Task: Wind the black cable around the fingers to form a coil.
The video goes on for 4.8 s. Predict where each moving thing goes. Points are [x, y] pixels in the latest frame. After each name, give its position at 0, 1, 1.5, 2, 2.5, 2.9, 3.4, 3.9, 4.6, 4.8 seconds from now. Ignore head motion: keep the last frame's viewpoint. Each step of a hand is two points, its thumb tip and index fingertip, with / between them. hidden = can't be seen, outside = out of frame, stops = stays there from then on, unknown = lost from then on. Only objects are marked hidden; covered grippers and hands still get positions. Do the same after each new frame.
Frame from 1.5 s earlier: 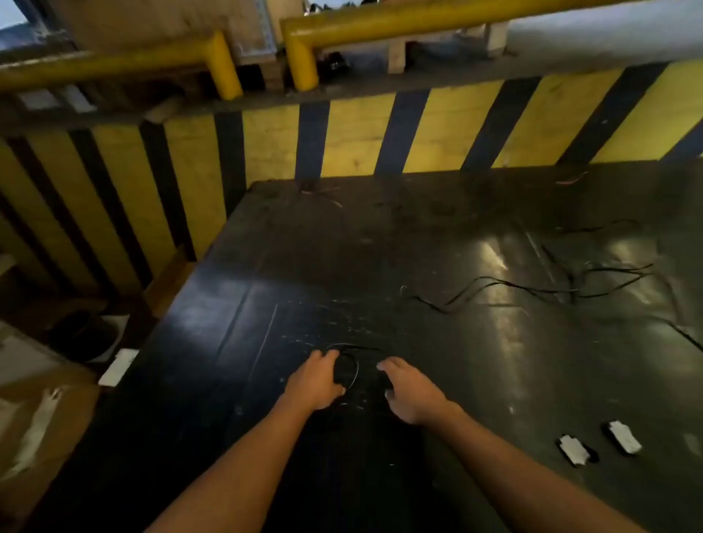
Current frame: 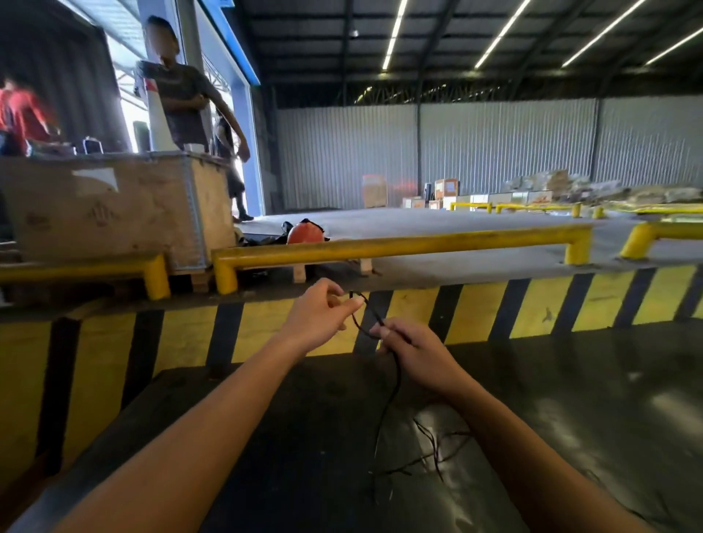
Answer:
black cable: [390, 379] [376, 353] [413, 354] [377, 373] [386, 334] [379, 377] [389, 324] [372, 405] [344, 369] [366, 380]
left hand: [361, 297]/[349, 292] [378, 250]/[378, 233] [432, 344]/[443, 362] [383, 292]/[380, 283] [400, 284]/[428, 281] [384, 367]/[379, 389] [395, 278]/[420, 271] [425, 368]/[428, 382] [381, 335]/[390, 333] [415, 344]/[429, 355]
right hand: [379, 327]/[367, 334] [391, 372]/[385, 392] [441, 323]/[441, 327] [418, 383]/[421, 397] [412, 391]/[407, 402] [436, 358]/[437, 367] [397, 403]/[397, 409] [438, 344]/[440, 345] [439, 368]/[438, 374] [457, 307]/[456, 314]

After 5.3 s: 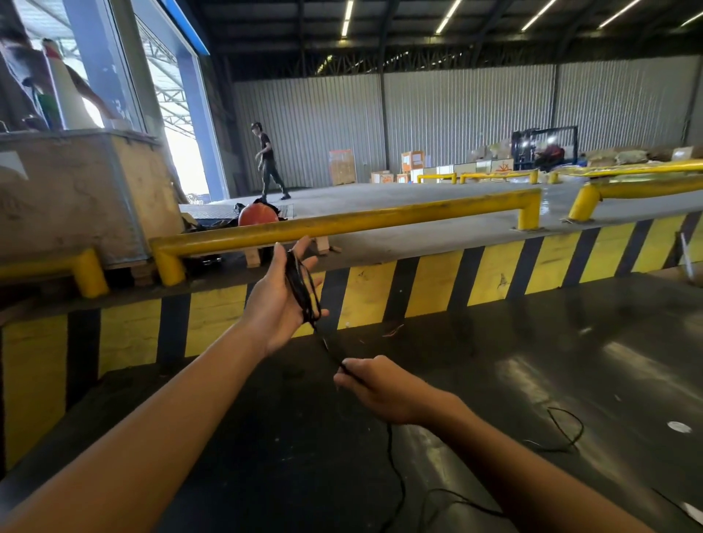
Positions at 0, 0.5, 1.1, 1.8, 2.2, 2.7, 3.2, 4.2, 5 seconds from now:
black cable: [303, 288] [337, 366] [309, 329] [332, 290] [343, 362] [322, 277] [334, 357] [323, 363] [320, 338]
left hand: [284, 247]/[314, 235] [368, 320]/[391, 340] [326, 284]/[343, 291] [318, 246]/[350, 238] [364, 312]/[394, 329] [316, 230]/[346, 224] [352, 302]/[390, 321] [345, 314]/[371, 341] [300, 266]/[301, 332]
right hand: [334, 375]/[335, 386] [371, 294]/[382, 301] [378, 325]/[382, 333] [334, 378]/[338, 393] [378, 294]/[391, 300] [337, 387]/[341, 405] [388, 315]/[389, 335] [374, 289]/[370, 301] [340, 323]/[312, 326]

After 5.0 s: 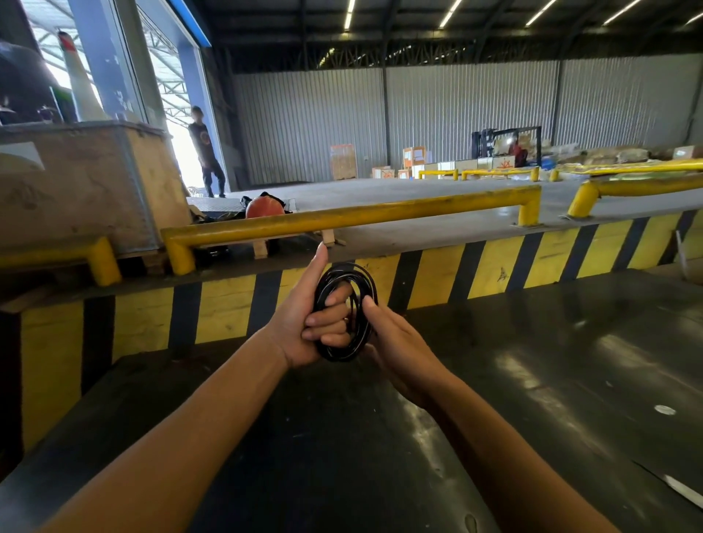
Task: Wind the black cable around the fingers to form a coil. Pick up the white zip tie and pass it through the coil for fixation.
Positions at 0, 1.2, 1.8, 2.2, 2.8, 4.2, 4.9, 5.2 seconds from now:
black cable: [345, 312] outside outside outside [289, 532] [309, 425] [318, 407] [317, 408]
black tie with white tab: hidden outside outside [335, 501] [332, 451] [364, 363] [335, 352] [336, 348]
left hand: [329, 249]/[330, 305] [290, 479]/[289, 480] outside/[317, 526] [336, 523]/[340, 526] [332, 471]/[336, 474] [328, 358]/[334, 354] [318, 335]/[332, 357] [321, 338]/[332, 357]
right hand: [362, 300]/[336, 303] outside outside [343, 503]/[338, 500] [335, 457]/[338, 450] [364, 355]/[366, 350] [328, 352]/[324, 353] [324, 353]/[333, 350]

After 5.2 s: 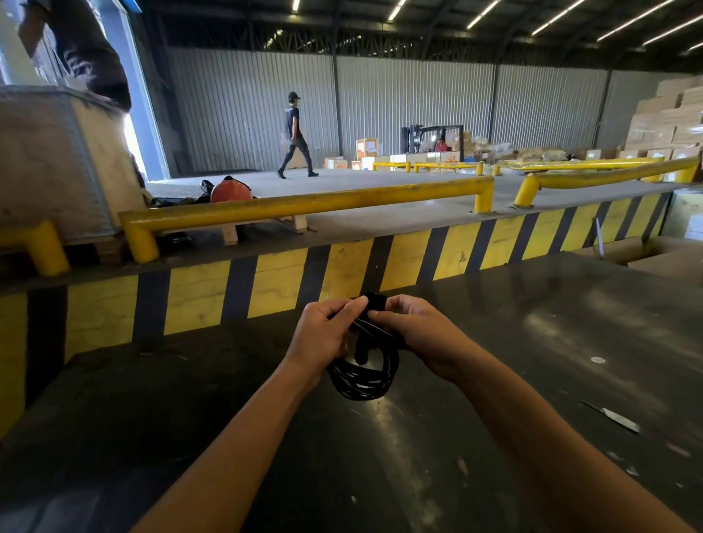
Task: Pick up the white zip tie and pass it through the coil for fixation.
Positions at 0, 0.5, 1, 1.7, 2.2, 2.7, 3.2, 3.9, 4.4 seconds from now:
black cable: [362, 359] [354, 348] [350, 350] [358, 352] [359, 366] [371, 362] [376, 379] [390, 521] [390, 458]
black tie with white tab: [372, 308] [355, 311] [352, 318] [364, 304] [370, 324] [376, 321] [409, 369] [404, 433] [401, 477]
black tie with white tab: hidden hidden hidden hidden hidden hidden hidden outside [436, 436]
left hand: [363, 297]/[377, 312] [345, 294]/[354, 312] [343, 298]/[351, 317] [355, 292]/[363, 312] [366, 302]/[367, 330] [374, 307]/[380, 324] [371, 383]/[376, 377] [402, 515]/[385, 471] [396, 445]/[400, 420]
right hand: [365, 311]/[366, 311] [358, 346]/[358, 303] [351, 343]/[341, 313] [361, 317]/[362, 310] [368, 325]/[367, 302] [381, 318]/[379, 316] [409, 358]/[405, 362] outside [437, 439]/[441, 440]

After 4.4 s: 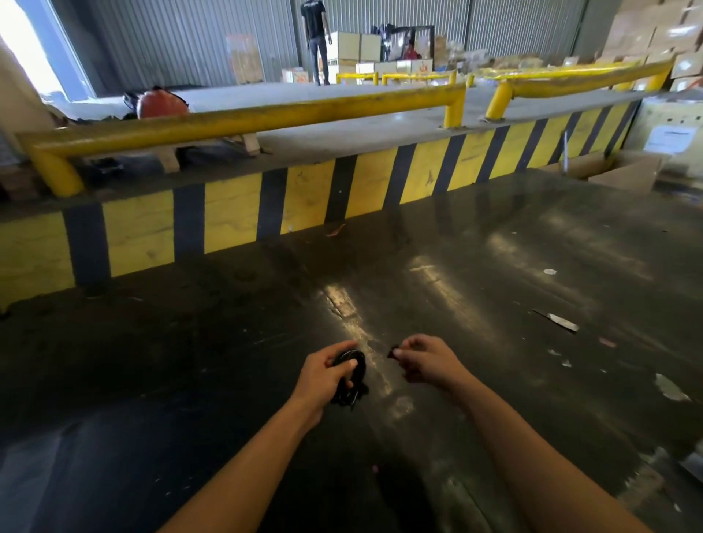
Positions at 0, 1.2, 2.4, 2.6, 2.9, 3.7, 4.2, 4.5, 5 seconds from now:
black cable: [348, 377] [337, 295] [345, 293] [347, 295] [336, 281] [354, 246] [351, 251] [347, 250] [347, 263]
black tie with white tab: [359, 392] [366, 309] [355, 317] [355, 320] [352, 309] [367, 273] [367, 280] [358, 278] [353, 297]
black tie with white tab: [393, 353] [334, 253] [367, 237] [371, 252] [362, 253] [387, 236] [376, 235] [354, 235] [342, 242]
left hand: [354, 364]/[359, 341] [331, 259]/[350, 264] [354, 261]/[361, 278] [356, 261]/[359, 279] [348, 241]/[354, 260] [341, 258]/[338, 237] [342, 248]/[333, 230] [337, 247]/[331, 228] [330, 250]/[323, 222]
right hand: [395, 355]/[399, 356] [341, 257]/[341, 256] [366, 224]/[369, 216] [361, 256]/[357, 240] [369, 247]/[362, 240] [374, 236]/[369, 245] [356, 232]/[368, 229] [358, 234]/[368, 232] [351, 251]/[350, 246]

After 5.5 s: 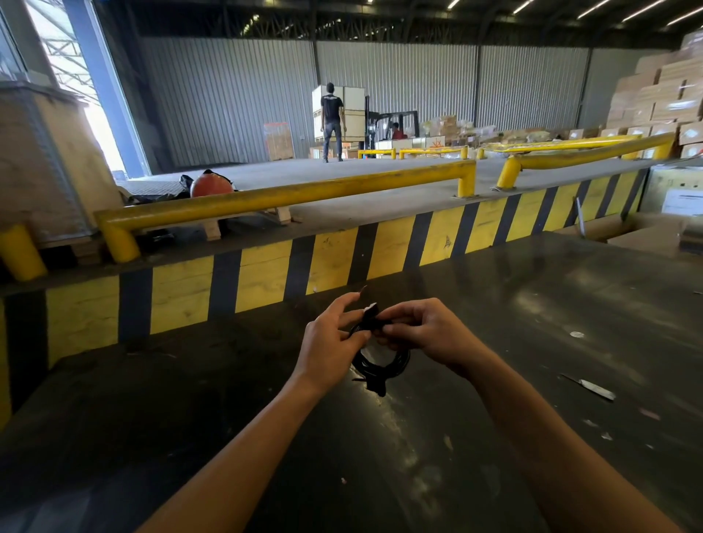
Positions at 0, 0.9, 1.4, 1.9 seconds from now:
black cable: [380, 349] [374, 383] [357, 354] [364, 409]
black tie with white tab: [376, 385] [359, 419] [343, 386] [345, 413]
black tie with white tab: [370, 316] [372, 343] [366, 331] [383, 409]
left hand: [365, 331]/[356, 289] [366, 357]/[371, 314] [328, 345]/[357, 377] [354, 416]/[344, 404]
right hand: [386, 328]/[375, 318] [377, 342]/[377, 339] [372, 332]/[363, 319] [378, 409]/[381, 401]

